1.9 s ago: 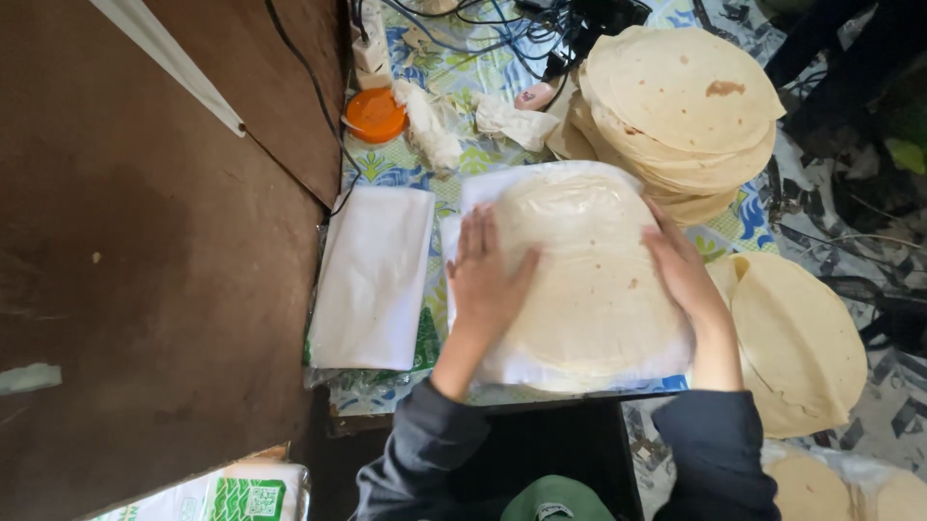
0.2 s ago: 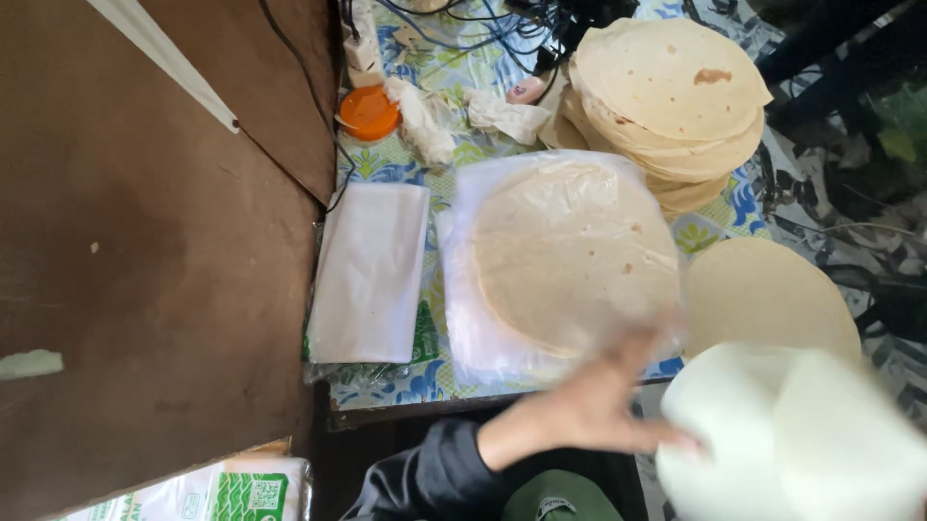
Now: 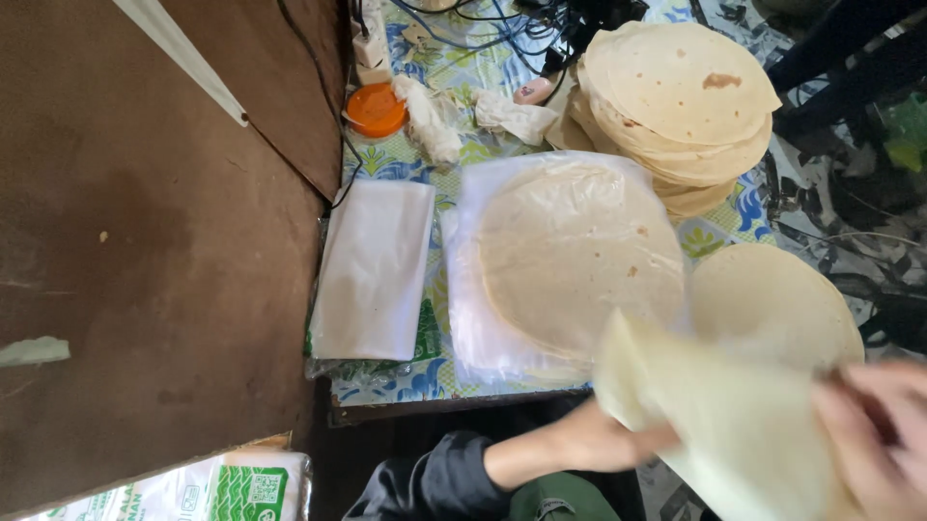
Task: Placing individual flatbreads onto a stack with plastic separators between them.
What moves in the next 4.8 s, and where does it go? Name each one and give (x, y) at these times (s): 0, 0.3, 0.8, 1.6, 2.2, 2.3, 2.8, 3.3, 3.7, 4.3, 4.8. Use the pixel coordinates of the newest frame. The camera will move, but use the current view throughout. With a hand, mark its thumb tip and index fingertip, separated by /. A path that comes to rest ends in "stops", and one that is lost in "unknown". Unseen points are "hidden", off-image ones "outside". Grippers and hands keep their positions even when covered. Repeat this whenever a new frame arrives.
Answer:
round pale flatbread: (724, 427) (625, 349) (601, 249) (587, 246) (599, 245) stops
translucent plastic sheet: (372, 269) (372, 269) (372, 269) (372, 269) (372, 269) (372, 269) (387, 268) (392, 265) (391, 261) (390, 260) (399, 264)
left hand: (690, 433)/(700, 403) (627, 383)/(643, 363) (521, 221)/(507, 213) (508, 279)/(487, 268) (398, 294)/(373, 277) (408, 294)/(394, 274) (402, 300)/(371, 274) (418, 299)/(382, 257) (422, 300)/(387, 260) (412, 298)/(405, 268) (403, 308)/(403, 273)
right hand: (810, 380)/(819, 365) (653, 401)/(695, 317) (670, 217)/(676, 194) (599, 231)/(635, 176) unknown

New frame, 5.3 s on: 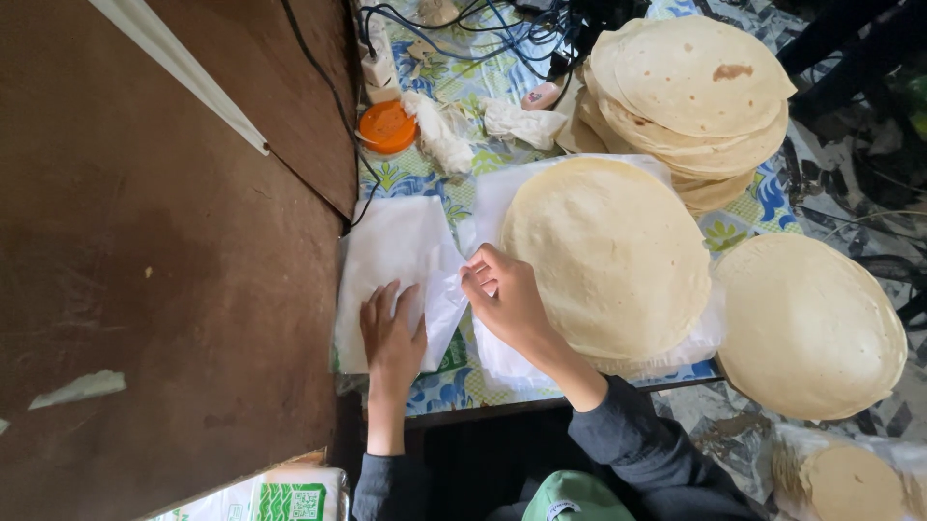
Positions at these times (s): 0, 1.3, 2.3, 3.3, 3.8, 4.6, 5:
translucent plastic sheet: (410, 282) (559, 318) (615, 248) (582, 257) stops
left hand: (421, 319)/(414, 287) (454, 297)/(489, 261) (522, 247)/(496, 206) (506, 320)/(509, 300) (509, 349)/(512, 325) (508, 354)/(504, 326) (504, 328)/(503, 301)
right hand: (461, 272)/(468, 273) (669, 300)/(632, 285) (708, 269)/(743, 234) (691, 296)/(694, 264) (693, 312)/(691, 282) (698, 322)/(696, 288) (700, 322)/(702, 286)

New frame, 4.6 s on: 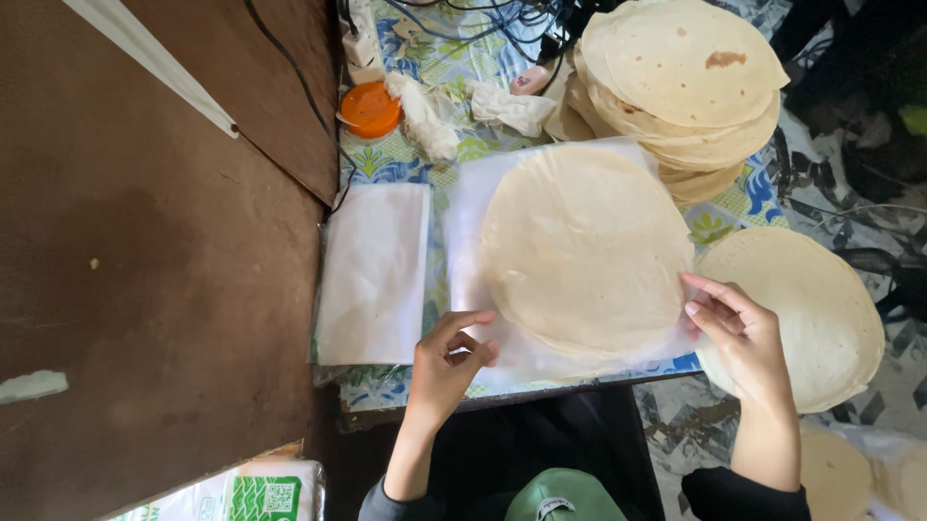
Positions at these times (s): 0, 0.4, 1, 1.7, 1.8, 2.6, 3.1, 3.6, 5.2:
round pale flatbread: (792, 318) (792, 318) (792, 318) (792, 318) (792, 318) (792, 318) (792, 318) (795, 322) (814, 322)
translucent plastic sheet: (571, 253) (572, 255) (581, 261) (590, 258) stops
left hand: (495, 346)/(492, 317) (491, 320)/(491, 292) (482, 244)/(467, 222) (573, 253)/(539, 198) (558, 253)/(510, 199) (419, 293)/(402, 268) (401, 280)/(389, 258) (591, 333)/(584, 278) (600, 317)/(584, 272)
right hand: (686, 313)/(686, 279) (688, 313)/(692, 277) (683, 242)/(688, 213) (580, 249)/(609, 190) (592, 248)/(630, 189) (704, 273)/(723, 242) (711, 273)/(729, 255) (736, 273)/(744, 275) (871, 325)/(869, 321)

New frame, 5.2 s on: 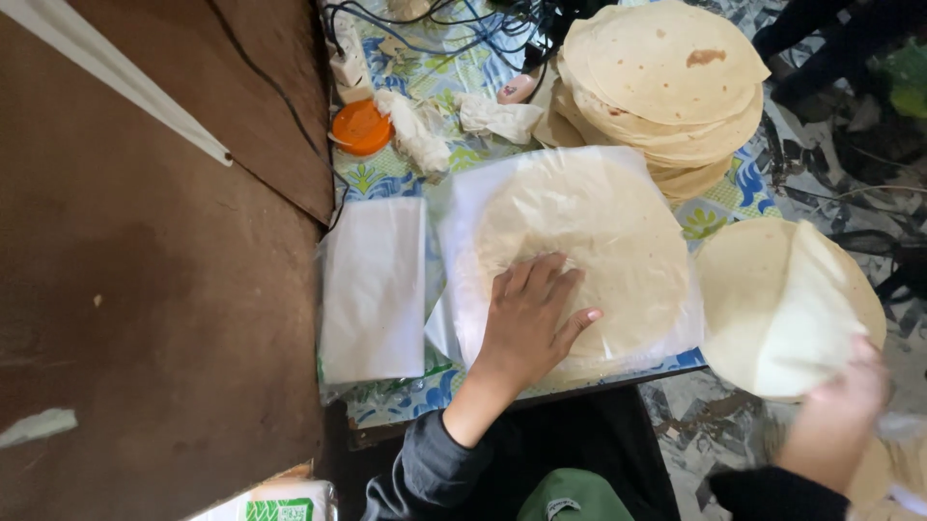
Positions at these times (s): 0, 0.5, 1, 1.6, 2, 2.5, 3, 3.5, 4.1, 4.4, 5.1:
round pale flatbread: (811, 311) (785, 326) (722, 360) (589, 258) stops
translucent plastic sheet: (374, 289) (374, 289) (374, 289) (374, 289) (374, 289) (376, 285) (553, 261) (577, 210) (592, 229) (584, 236) (582, 259)
left hand: (596, 316)/(577, 272) (596, 313)/(581, 277) (595, 354)/(563, 257) (493, 249)/(491, 247) (471, 269)/(457, 276) (395, 294)/(395, 284) (544, 353)/(527, 302) (495, 257)/(501, 276) (492, 223)/(490, 248) (483, 243)/(486, 241) (502, 295)/(499, 265)

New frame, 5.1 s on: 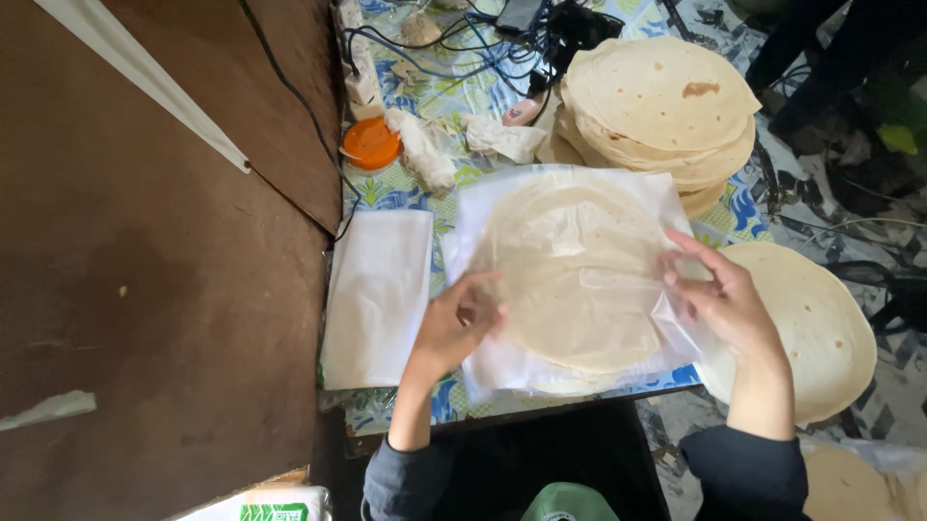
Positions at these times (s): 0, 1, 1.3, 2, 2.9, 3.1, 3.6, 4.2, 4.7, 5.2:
left hand: (501, 305)/(499, 276) (496, 320)/(454, 256) (492, 346)/(475, 299) (545, 274)/(514, 229) (583, 273)/(520, 219) (582, 273)/(522, 220) (527, 269)/(465, 230) (433, 302)/(403, 284) (441, 305)/(413, 284) (441, 307)/(413, 283)
right hand: (672, 282)/(669, 237) (680, 297)/(703, 231) (683, 320)/(680, 269) (620, 263)/(630, 217) (615, 253)/(656, 214) (615, 253)/(657, 214) (669, 259)/(680, 234) (705, 298)/(716, 287) (702, 287)/(703, 284) (704, 289)/(706, 288)

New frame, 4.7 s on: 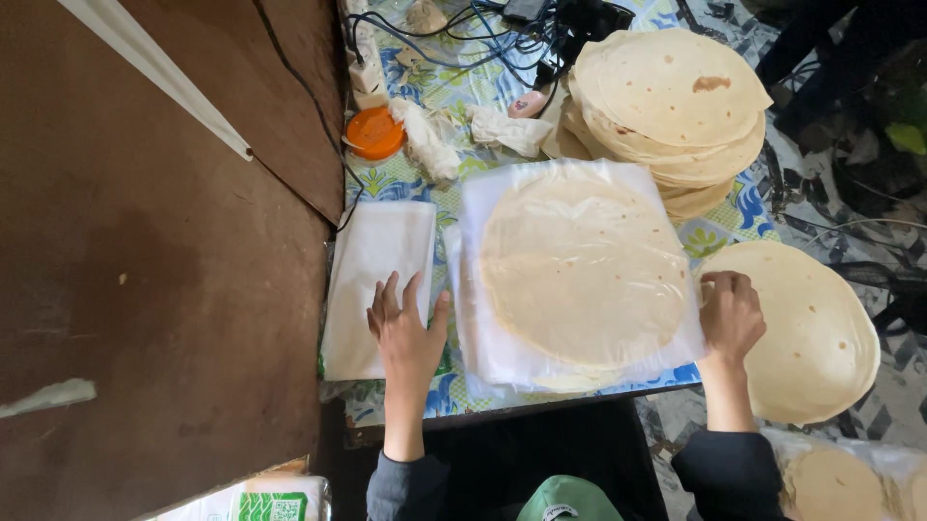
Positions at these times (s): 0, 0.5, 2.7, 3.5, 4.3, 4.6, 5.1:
round pale flatbread: (788, 331) (792, 328) (655, 396) (589, 263) stops
left hand: (445, 297)/(417, 275) (444, 299)/(417, 275) (578, 376)/(527, 279) (493, 265)/(489, 265) (415, 303)/(366, 291) (419, 312)/(380, 297) (389, 312)/(371, 301)

